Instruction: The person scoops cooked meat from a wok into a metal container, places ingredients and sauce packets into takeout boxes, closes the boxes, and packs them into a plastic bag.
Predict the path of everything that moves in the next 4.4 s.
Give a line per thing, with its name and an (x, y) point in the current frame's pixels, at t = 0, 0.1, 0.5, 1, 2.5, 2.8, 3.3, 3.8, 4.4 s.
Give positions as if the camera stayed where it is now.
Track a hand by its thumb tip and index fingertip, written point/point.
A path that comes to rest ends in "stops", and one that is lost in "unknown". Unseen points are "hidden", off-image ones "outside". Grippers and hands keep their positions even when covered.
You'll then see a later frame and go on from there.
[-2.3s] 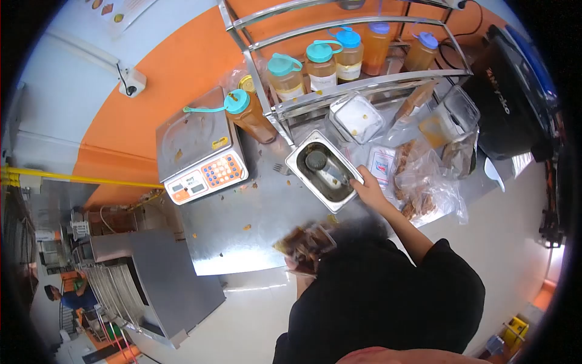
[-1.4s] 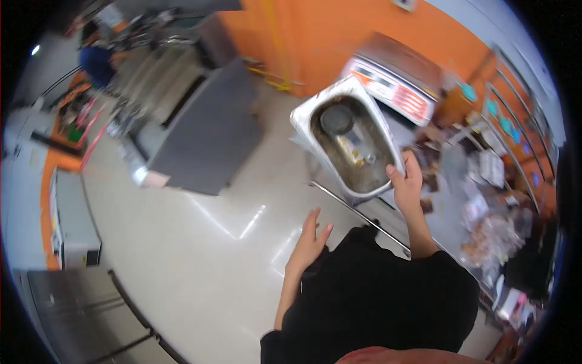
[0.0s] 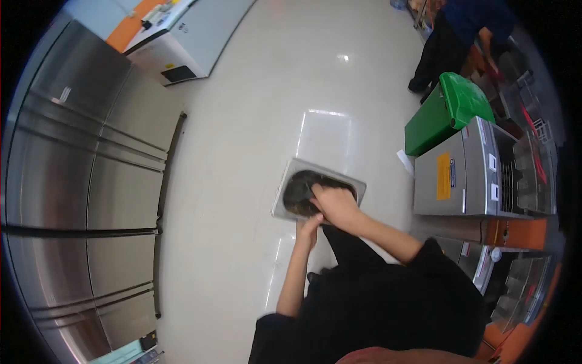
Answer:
rectangular steel food container: (318, 195) (317, 149) (295, 45) outside outside outside outside outside outside
gray measuring scoop: (300, 192) (300, 166) (308, 67) (342, 6) outside outside outside (475, 14) (472, 11)
left hand: (322, 213)/(319, 199) (316, 168)/(315, 159) (292, 48)/(296, 50) outside outside outside outside outside outside
right hand: (315, 203)/(321, 194) (317, 156)/(326, 152) (314, 9)/(319, 9) outside outside outside outside outside outside

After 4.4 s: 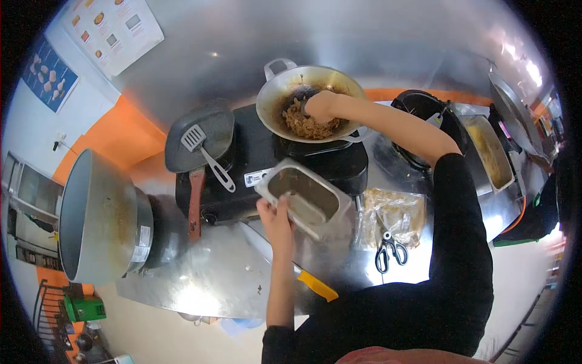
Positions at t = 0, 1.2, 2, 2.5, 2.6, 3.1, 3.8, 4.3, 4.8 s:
rectangular steel food container: (303, 197) (298, 164) (299, 162) (301, 160) (301, 161) (300, 163) stops
gray measuring scoop: (303, 100) (299, 88) (297, 130) (307, 121) (304, 125) (294, 92) (305, 96) (297, 127) (317, 92)
left hand: (283, 197)/(275, 198) (287, 177)/(277, 177) (288, 176)/(278, 175) (293, 174)/(281, 170) (291, 175)/(280, 171) (291, 179)/(281, 177) (286, 177)/(276, 174) (287, 179)/(277, 177) (284, 182)/(276, 181)
right hand: (317, 115)/(317, 115) (311, 96)/(312, 92) (326, 137)/(325, 133) (319, 127)/(321, 125) (316, 130)/(316, 129) (309, 104)/(307, 102) (328, 108)/(321, 105) (325, 135)/(320, 132) (327, 97)/(324, 95)

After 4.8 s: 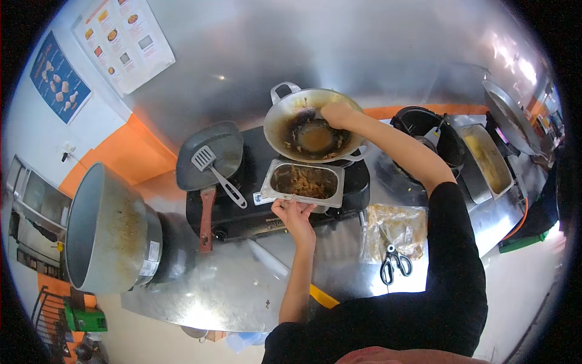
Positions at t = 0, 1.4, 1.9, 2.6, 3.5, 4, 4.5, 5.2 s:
gray measuring scoop: (320, 115) (304, 154) (308, 137) (327, 128) (301, 145) (304, 118) (307, 142) (305, 156)
left hand: (292, 199)/(284, 198) (292, 195)/(284, 196) (297, 200)/(289, 198) (296, 198)/(291, 197) (297, 199)/(292, 197) (296, 201)/(291, 199) (298, 200)/(292, 198) (310, 203)/(298, 198)
right hand: (330, 119)/(327, 117) (336, 152)/(325, 150) (322, 140)/(321, 140) (336, 138)/(338, 136) (319, 146)/(316, 145) (315, 134)/(311, 131) (335, 153)/(322, 149) (334, 155)/(324, 155)

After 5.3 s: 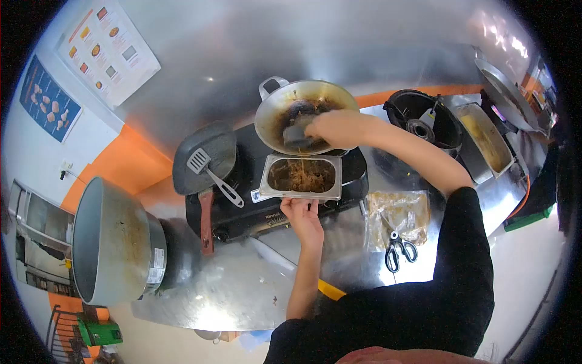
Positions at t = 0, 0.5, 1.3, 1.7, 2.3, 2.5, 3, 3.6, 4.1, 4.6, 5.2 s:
rectangular steel food container: (301, 177) (301, 182) (429, 309) (486, 339) (525, 320) hidden hidden hidden hidden hidden hidden
gray measuring scoop: (296, 136) (295, 140) (455, 308) (498, 355) hidden hidden hidden hidden hidden (548, 117) (548, 117)
left hand: (304, 199)/(292, 194) (302, 202)/(290, 199) (439, 323)/(447, 310) (499, 345)/(506, 338) unknown
right hand: (326, 138)/(317, 137) (321, 145)/(314, 143) (456, 322)/(457, 323) outside unknown

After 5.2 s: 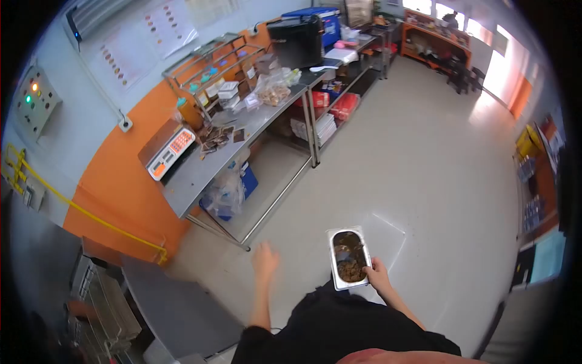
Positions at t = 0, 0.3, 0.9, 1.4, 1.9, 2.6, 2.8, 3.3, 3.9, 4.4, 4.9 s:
rectangular steel food container: (349, 258) (391, 191) (323, 107) (248, 109) (240, 105) (240, 105) (240, 105) (240, 105) (253, 110) (340, 50) (386, 40)
bunch of brown sauce packets: (216, 140) (216, 140) (216, 140) (217, 138) (215, 137) (229, 113) (257, 93) (271, 101) (275, 120) (359, 57) (403, 48)
single brown sauce packet: (239, 136) (239, 136) (239, 136) (239, 136) (239, 136) (238, 132) (238, 131) (227, 129) (232, 117) (321, 64) (372, 49)
left hand: (273, 251)/(265, 242) (249, 149)/(245, 148) (205, 132)/(198, 139) (208, 130)/(196, 131) (211, 133)/(205, 135) (233, 130)/(223, 127) (244, 126)/(234, 122) (225, 121)/(224, 121) (237, 108)/(235, 108) (325, 55)/(323, 57) (376, 44)/(377, 45)
right hand: (364, 267)/(365, 262) (401, 192)/(401, 192) (328, 94)/(328, 94) (251, 91)/(248, 85) (224, 137)/(207, 126) (223, 105)/(221, 105) (245, 87)/(246, 90) (265, 91)/(263, 99) (273, 115)/(272, 119) (356, 51)/(354, 55) (400, 44)/(399, 47)

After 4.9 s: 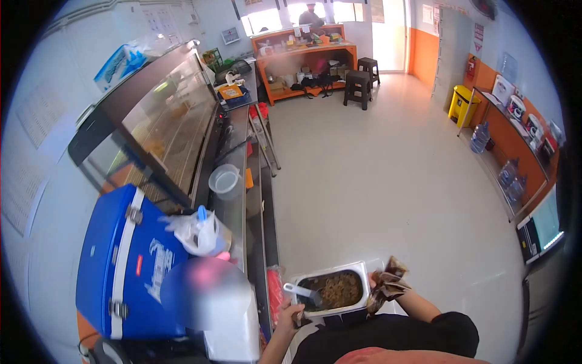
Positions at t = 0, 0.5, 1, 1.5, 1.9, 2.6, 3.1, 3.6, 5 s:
rectangular steel food container: (331, 291) (308, 146) (275, 97) (261, 74) (247, 74) (235, 76) stops
bunch of brown sauce packets: (387, 285) (341, 138) (317, 88) (304, 69) (265, 65) (241, 74) stops
single brown sauce packet: (299, 319) (293, 175) (270, 114) (260, 85) (249, 82) hidden hidden (257, 85) hidden
left hand: (301, 309)/(299, 296) (290, 156)/(289, 156) (268, 102)/(265, 103) (258, 77)/(257, 78) (246, 76)/(246, 77) (235, 73)/(236, 74) (245, 67)/(246, 67) (252, 80)/(253, 79) (243, 93)/(243, 94)
right hand: (377, 280)/(372, 286) (339, 124)/(333, 136) (318, 80)/(312, 83) (310, 61)/(303, 64) (266, 63)/(264, 63) (243, 70)/(243, 73) (252, 62)/(249, 64) (250, 65)/(251, 66) (243, 57)/(240, 59)

